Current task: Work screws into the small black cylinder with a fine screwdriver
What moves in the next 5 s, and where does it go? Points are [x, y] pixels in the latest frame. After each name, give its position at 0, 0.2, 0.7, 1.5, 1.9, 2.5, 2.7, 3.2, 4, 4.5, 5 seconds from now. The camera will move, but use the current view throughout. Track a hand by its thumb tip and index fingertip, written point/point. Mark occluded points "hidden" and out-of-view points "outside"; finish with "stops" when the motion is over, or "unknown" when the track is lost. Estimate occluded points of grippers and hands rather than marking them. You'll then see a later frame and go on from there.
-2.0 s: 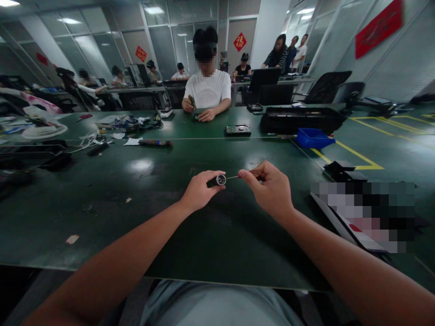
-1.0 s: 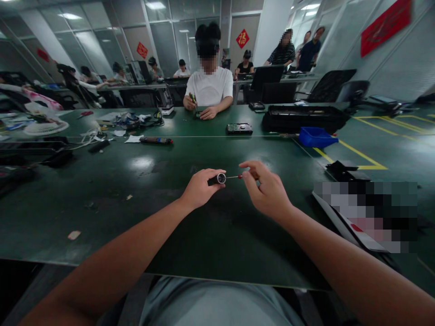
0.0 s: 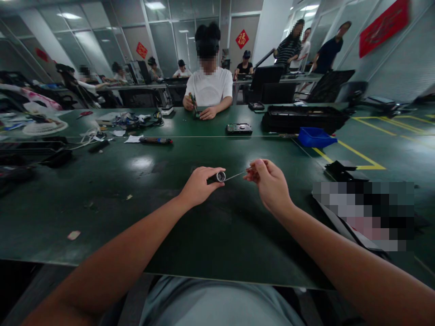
right hand: [255, 159]/[250, 166] [255, 160]/[250, 164] [252, 163]/[248, 166] [245, 171]/[240, 171] [246, 171]/[238, 164] [253, 160]/[247, 168] [257, 159]/[250, 165] [251, 164]/[246, 166] [247, 168]/[241, 166] [251, 163]/[246, 165] [254, 160]/[249, 166]

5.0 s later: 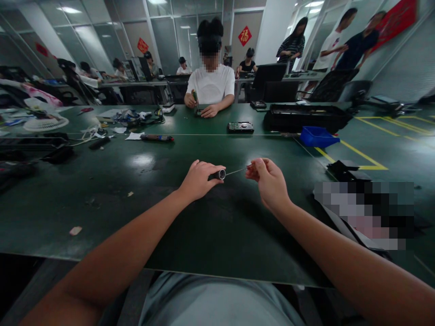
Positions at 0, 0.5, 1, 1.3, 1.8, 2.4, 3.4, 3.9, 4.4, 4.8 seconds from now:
small black cylinder with silver rim: [217, 175] [217, 175] [217, 175] [216, 174] [217, 174] [216, 178] [216, 181] [212, 168] [219, 182] [224, 189]
small round metal insert: [222, 174] [223, 174] [222, 175] [222, 173] [222, 174] [222, 178] [223, 183] [233, 189] [233, 189] [230, 191]
left hand: [222, 181]/[226, 169] [223, 180]/[226, 169] [222, 180]/[225, 170] [222, 180]/[225, 169] [223, 180]/[224, 170] [222, 184]/[224, 172] [220, 186]/[224, 177] [219, 171]/[219, 164] [225, 184]/[226, 181] [232, 195]/[229, 190]
right hand: [256, 158]/[251, 164] [250, 165]/[246, 167] [248, 166]/[245, 167] [250, 164]/[246, 166] [251, 164]/[247, 166] [254, 164]/[250, 166] [249, 166]/[246, 170] [250, 164]/[248, 168] [245, 168]/[243, 172] [247, 166]/[244, 170]

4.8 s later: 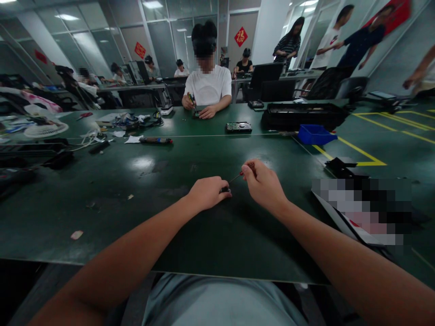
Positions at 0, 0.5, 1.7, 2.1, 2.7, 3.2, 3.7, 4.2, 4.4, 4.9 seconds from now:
small black cylinder with silver rim: [223, 189] [186, 152] hidden hidden [60, 166] [165, 158] [222, 177] [216, 177] stops
small round metal insert: [228, 191] hidden hidden hidden hidden hidden hidden [220, 176] stops
left hand: [231, 195]/[227, 190] [196, 151]/[198, 146] unknown

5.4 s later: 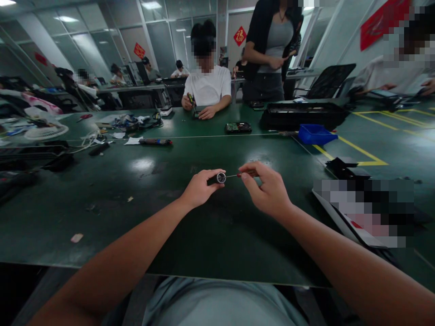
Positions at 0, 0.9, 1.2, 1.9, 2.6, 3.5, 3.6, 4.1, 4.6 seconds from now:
small black cylinder with silver rim: [217, 179] [216, 178] [217, 179] [216, 181] [215, 181] [214, 182] [214, 184] [213, 187] [192, 165]
small round metal insert: [222, 178] [221, 178] [221, 179] [221, 180] [221, 189] [221, 189] [221, 189] hidden hidden
left hand: [223, 185]/[226, 172] [222, 184]/[225, 171] [222, 184]/[227, 173] [222, 186]/[227, 175] [218, 185]/[225, 175] [219, 183]/[223, 181] [219, 187]/[222, 184] [219, 188]/[219, 189] [203, 158]/[201, 163]
right hand: [243, 175]/[238, 172] [250, 163]/[244, 166] [254, 158]/[248, 166] [253, 160]/[248, 165] [247, 166]/[244, 171] [246, 166]/[243, 171] stops

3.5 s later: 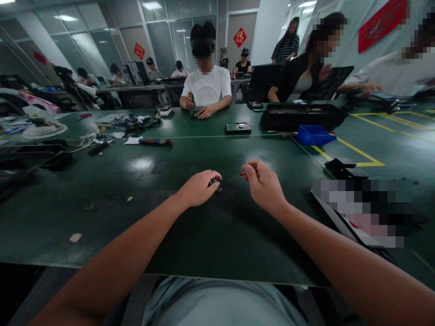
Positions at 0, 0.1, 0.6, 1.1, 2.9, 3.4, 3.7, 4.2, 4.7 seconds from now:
small black cylinder with silver rim: [213, 181] [213, 184] [213, 186] [192, 165] hidden hidden hidden [143, 156] [222, 182]
left hand: [219, 183]/[222, 181] [219, 187]/[221, 183] [219, 187]/[219, 188] [204, 157]/[201, 162] unknown

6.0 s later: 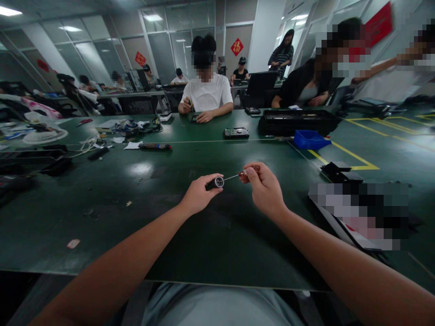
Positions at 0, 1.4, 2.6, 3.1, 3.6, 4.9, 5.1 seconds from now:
right hand: [247, 168]/[243, 170] [244, 171]/[240, 171] [245, 168]/[243, 173] [240, 176]/[238, 176] [244, 173]/[236, 172] [249, 166]/[244, 170] [243, 168]/[242, 176]

